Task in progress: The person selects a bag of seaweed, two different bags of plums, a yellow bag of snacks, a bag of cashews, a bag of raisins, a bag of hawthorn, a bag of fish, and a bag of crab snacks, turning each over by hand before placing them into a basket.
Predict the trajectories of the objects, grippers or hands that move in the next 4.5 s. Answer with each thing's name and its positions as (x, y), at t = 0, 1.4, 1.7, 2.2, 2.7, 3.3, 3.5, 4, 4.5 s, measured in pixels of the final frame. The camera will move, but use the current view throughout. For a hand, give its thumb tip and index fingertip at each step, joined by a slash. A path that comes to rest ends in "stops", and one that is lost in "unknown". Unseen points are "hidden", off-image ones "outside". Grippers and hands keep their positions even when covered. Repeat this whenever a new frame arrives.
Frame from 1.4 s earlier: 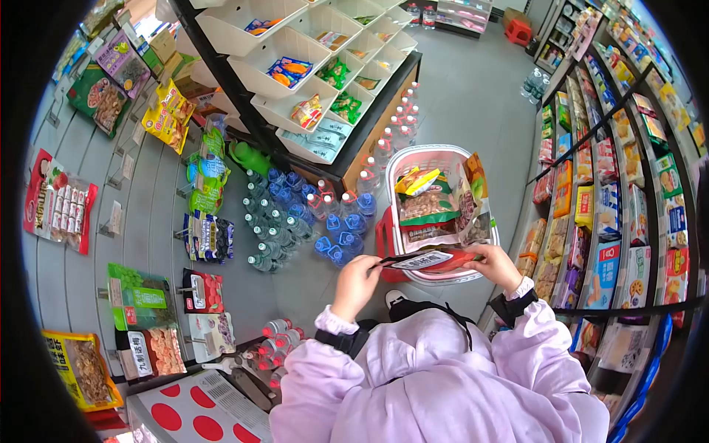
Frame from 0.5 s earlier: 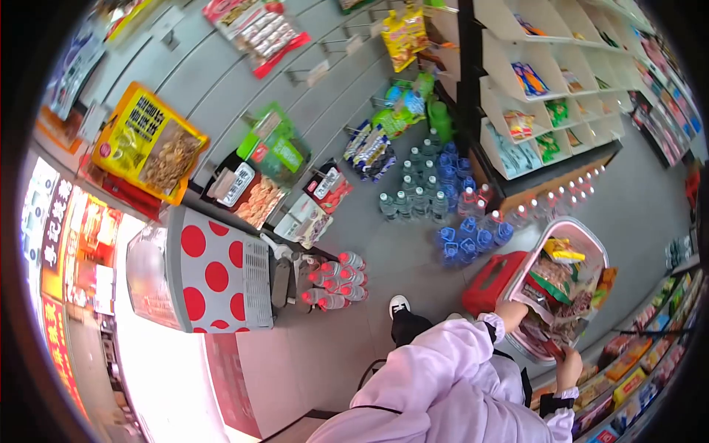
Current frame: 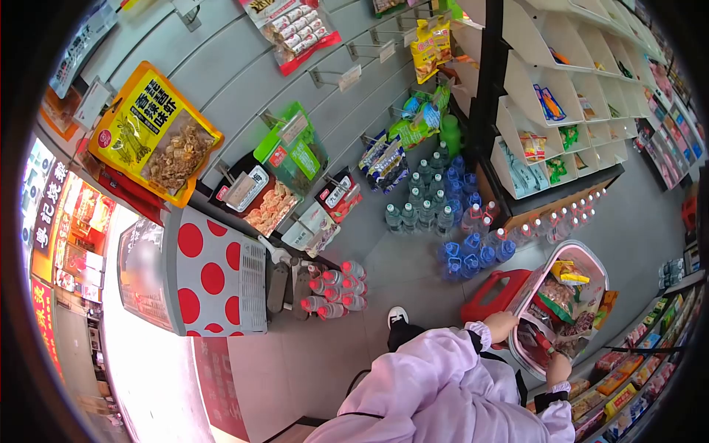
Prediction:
dark blue bag of black plums: (389, 165) (389, 165) (389, 165) (390, 159) (399, 166) (407, 183) (410, 177) (372, 226) (401, 254)
left hand: (509, 330)/(513, 327) (363, 163)/(364, 159) (374, 158)/(371, 155) (375, 157)/(375, 160) (381, 164)/(380, 167) (387, 178)/(387, 181) (387, 173)/(389, 174) (324, 221)/(325, 217) (348, 238)/(353, 237)
right hand: (554, 357)/(553, 358) (420, 190)/(418, 184) (411, 144)/(411, 141) (402, 144)/(398, 137) (409, 146)/(406, 145) (424, 174)/(423, 172) (432, 173)/(431, 168) (414, 244)/(410, 236) (438, 282)/(442, 278)

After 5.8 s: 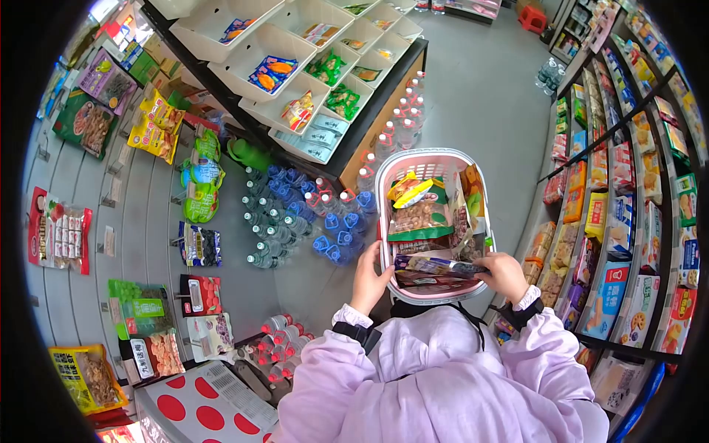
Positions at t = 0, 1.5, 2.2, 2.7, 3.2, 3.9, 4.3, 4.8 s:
round green plum bag: (202, 204) (202, 204) (202, 204) (202, 204) (200, 205) (210, 201) (220, 207) (234, 204)
left hand: (389, 266)/(376, 243) (243, 344)/(241, 335) (180, 301)/(178, 293) (169, 225)/(168, 221) (184, 217)/(180, 212) (188, 207)/(190, 208) (195, 213)/(197, 215) (199, 208)/(200, 209)
right hand: (480, 277)/(479, 265) (277, 324)/(274, 315) (238, 282)/(237, 274) (204, 188)/(203, 183) (201, 184)/(198, 181) (204, 183)/(204, 182) (216, 192)/(217, 192) (235, 194)/(236, 193)

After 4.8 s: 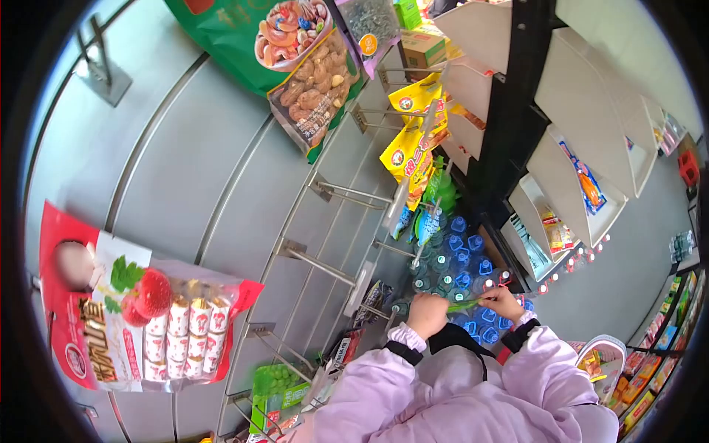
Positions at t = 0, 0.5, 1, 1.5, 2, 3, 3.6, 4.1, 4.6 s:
round green plum bag: (463, 305) (451, 385) (405, 429) (465, 431) (562, 423) stops
left hand: (440, 312)/(439, 311) (418, 420)/(422, 413) outside outside (548, 431)/(551, 427) (556, 430)/(560, 428) (545, 432)/(555, 422) outside/(455, 442) outside/(390, 441)
right hand: (479, 305)/(478, 300) (470, 390)/(461, 380) outside outside (583, 442)/(588, 440) (583, 439)/(586, 437) (581, 439)/(585, 433) outside outside

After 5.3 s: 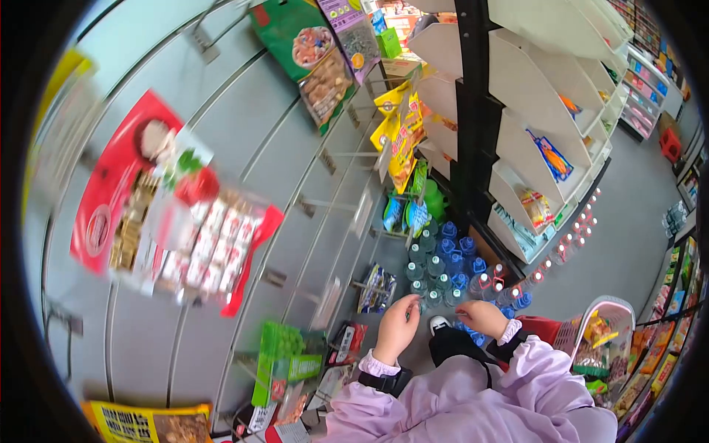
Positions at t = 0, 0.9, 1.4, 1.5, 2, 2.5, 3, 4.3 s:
round blue and green plum bag: (417, 216) (417, 215) (417, 222) (417, 223) (425, 226) (436, 240) (469, 271) (586, 382)
left hand: (416, 307)/(415, 298) (409, 215)/(405, 208) (413, 209)/(408, 209) (413, 209)/(409, 210) (423, 211)/(420, 213) (431, 226)/(427, 228) (465, 264)/(458, 265) (581, 382)/(579, 377)
right hand: (462, 318)/(460, 312) (430, 230)/(433, 231) (423, 220)/(418, 230) (425, 220)/(419, 229) (432, 226)/(424, 232) (444, 245)/(436, 251) (479, 282)/(467, 287) (596, 407)/(594, 405)

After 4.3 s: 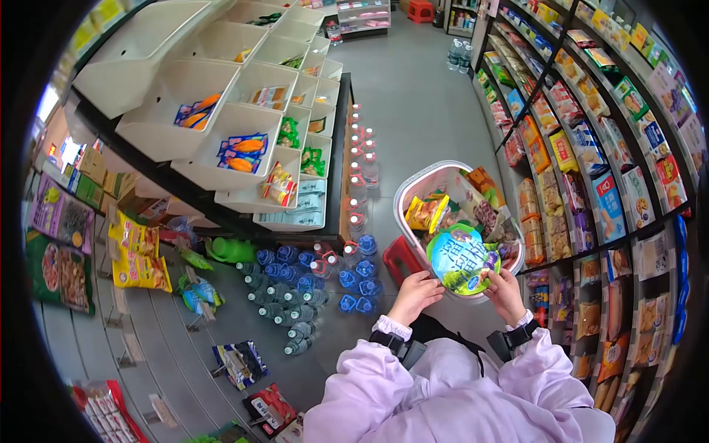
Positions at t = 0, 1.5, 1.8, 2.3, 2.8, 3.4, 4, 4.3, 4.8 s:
round blue and green plum bag: (461, 259) (438, 209) stops
round blue and green plum bag: (206, 292) (206, 292) (206, 292) (210, 290) (214, 286) (224, 295) (252, 263) (349, 245) (463, 250)
left hand: (435, 280)/(434, 274) (245, 309)/(243, 302) (188, 296)/(188, 296) (199, 292)/(194, 290) (201, 287)/(199, 291) (213, 299)/(211, 299) (239, 269)/(232, 269) (312, 242)/(320, 230) (434, 245)/(436, 247)
right hand: (492, 272)/(488, 271) (344, 269)/(333, 256) (277, 290)/(272, 282) (265, 299)/(263, 295) (276, 293)/(275, 289) (279, 293)/(278, 289) (305, 278)/(310, 268) (393, 248)/(379, 246) (497, 246)/(492, 246)

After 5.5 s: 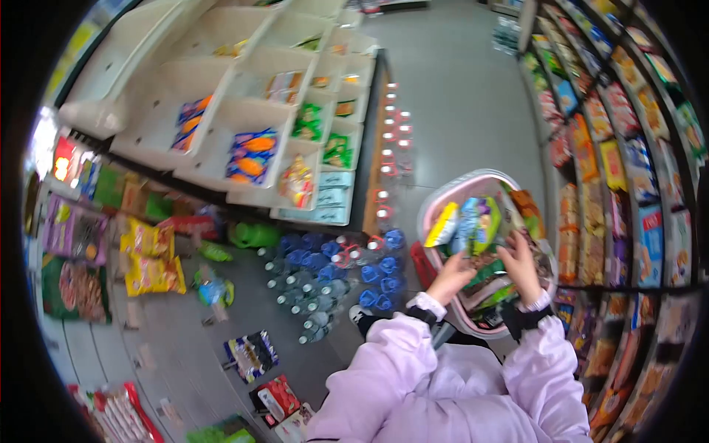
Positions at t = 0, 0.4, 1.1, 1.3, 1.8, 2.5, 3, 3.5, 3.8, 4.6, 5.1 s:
round green plum bag: (214, 251) (214, 251) (214, 251) (214, 251) (214, 251) (214, 243) (217, 245) (217, 244) (226, 244) (365, 274) (496, 264)
left hand: (476, 271)/(470, 251) (405, 294)/(409, 286) (248, 278)/(250, 274) (236, 269)/(237, 266) (221, 253)/(216, 264) (214, 254)/(219, 250) (217, 256)/(221, 253) (215, 256)/(221, 256) (225, 257)/(231, 257) (331, 287)/(340, 283) (457, 276)/(461, 271)
right hand: (500, 249)/(514, 231) (467, 296)/(465, 280) (304, 301)/(300, 293) (288, 297)/(284, 290) (304, 298)/(303, 293) (304, 300)/(304, 295) (310, 300)/(310, 296) (310, 300)/(311, 296) (309, 299)/(310, 295) (399, 286)/(397, 280) (527, 285)/(525, 277)

